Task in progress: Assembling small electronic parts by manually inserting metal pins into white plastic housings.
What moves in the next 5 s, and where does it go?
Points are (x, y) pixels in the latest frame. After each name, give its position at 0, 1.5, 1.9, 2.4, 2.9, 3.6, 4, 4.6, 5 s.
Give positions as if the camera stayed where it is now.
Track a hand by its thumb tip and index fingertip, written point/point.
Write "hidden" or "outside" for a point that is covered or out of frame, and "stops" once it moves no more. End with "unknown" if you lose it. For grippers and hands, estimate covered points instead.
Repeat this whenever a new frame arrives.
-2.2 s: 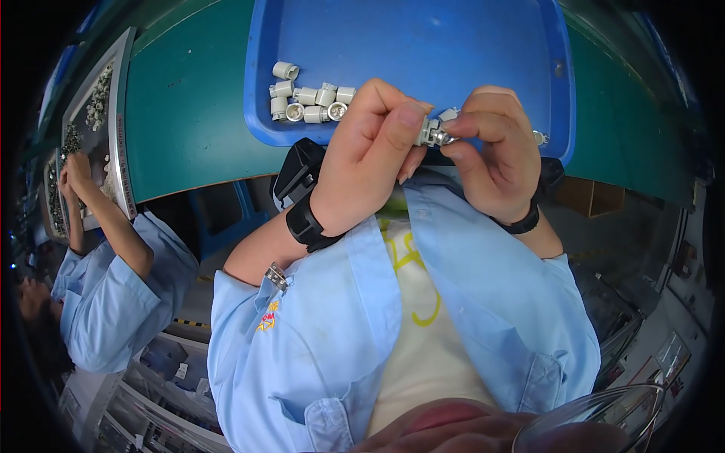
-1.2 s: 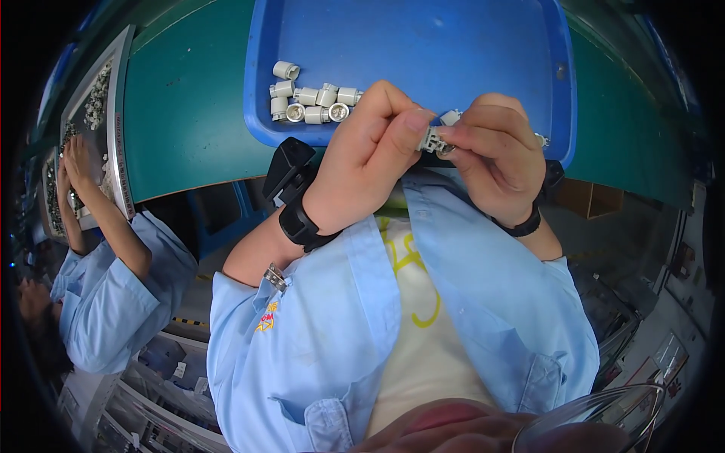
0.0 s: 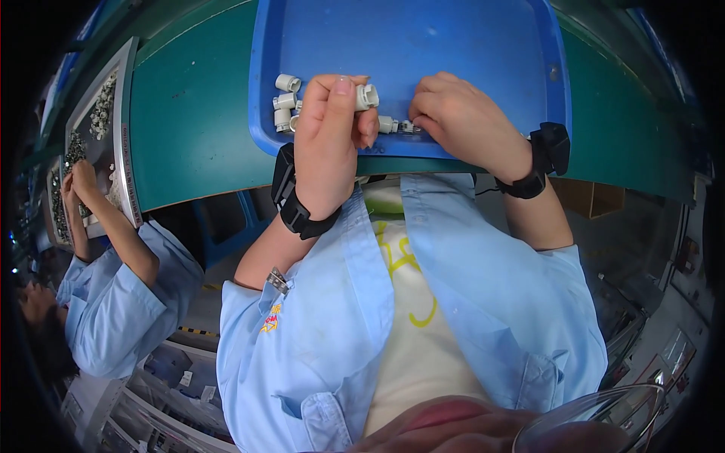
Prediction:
white plastic housing: (365, 97) (408, 117) (408, 120) (409, 123) (392, 128) (391, 138) (387, 138) stops
metal pin insert: (410, 127) (437, 114) (441, 118) (440, 131) (406, 136) (405, 140) (399, 142) (399, 140) (394, 144)
left hand: (340, 80)/(364, 83) (431, 132)/(431, 106) (437, 137)/(431, 109) (380, 83)/(414, 108) (377, 102)/(394, 114) (384, 112)/(386, 123) (379, 112)/(382, 126) (379, 114)/(379, 127) (376, 118)/(375, 129)
right hand: (425, 121)/(413, 108) (452, 129)/(452, 105) (451, 131)/(452, 111) (451, 144)/(457, 118) (420, 151)/(425, 132) (416, 154)/(423, 136) (412, 152)/(413, 133) (406, 153)/(408, 134) (403, 157)/(404, 135)

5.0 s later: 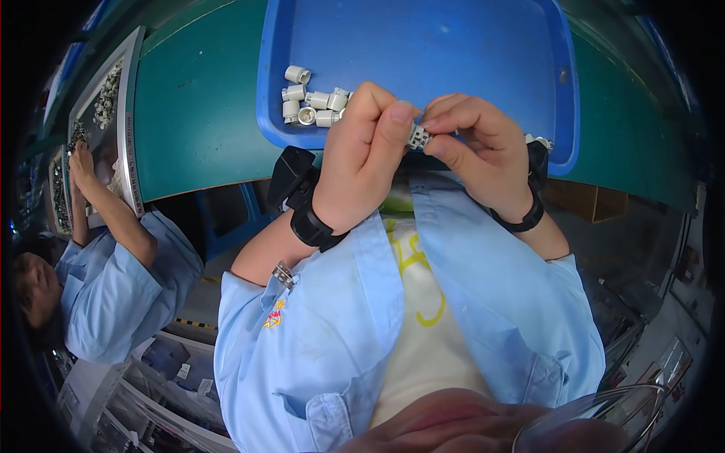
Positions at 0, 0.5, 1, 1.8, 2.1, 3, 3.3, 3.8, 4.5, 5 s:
white plastic housing: (412, 135) (411, 128) (381, 125) (232, 341) (152, 128) hidden hidden hidden hidden hidden
left hand: (405, 110)/(402, 122) (404, 108)/(396, 118) (356, 88)/(378, 110) (179, 339)/(199, 299) (123, 241)/(123, 215) (134, 145)/(136, 130) (133, 140)/(136, 129) (132, 185)/(132, 171) (139, 281)/(134, 267) (182, 224)/(179, 210)
right hand: (429, 152)/(431, 130) (415, 141)/(424, 124) (410, 155)/(415, 115) (246, 330)/(220, 310) (157, 152)/(147, 101) unknown

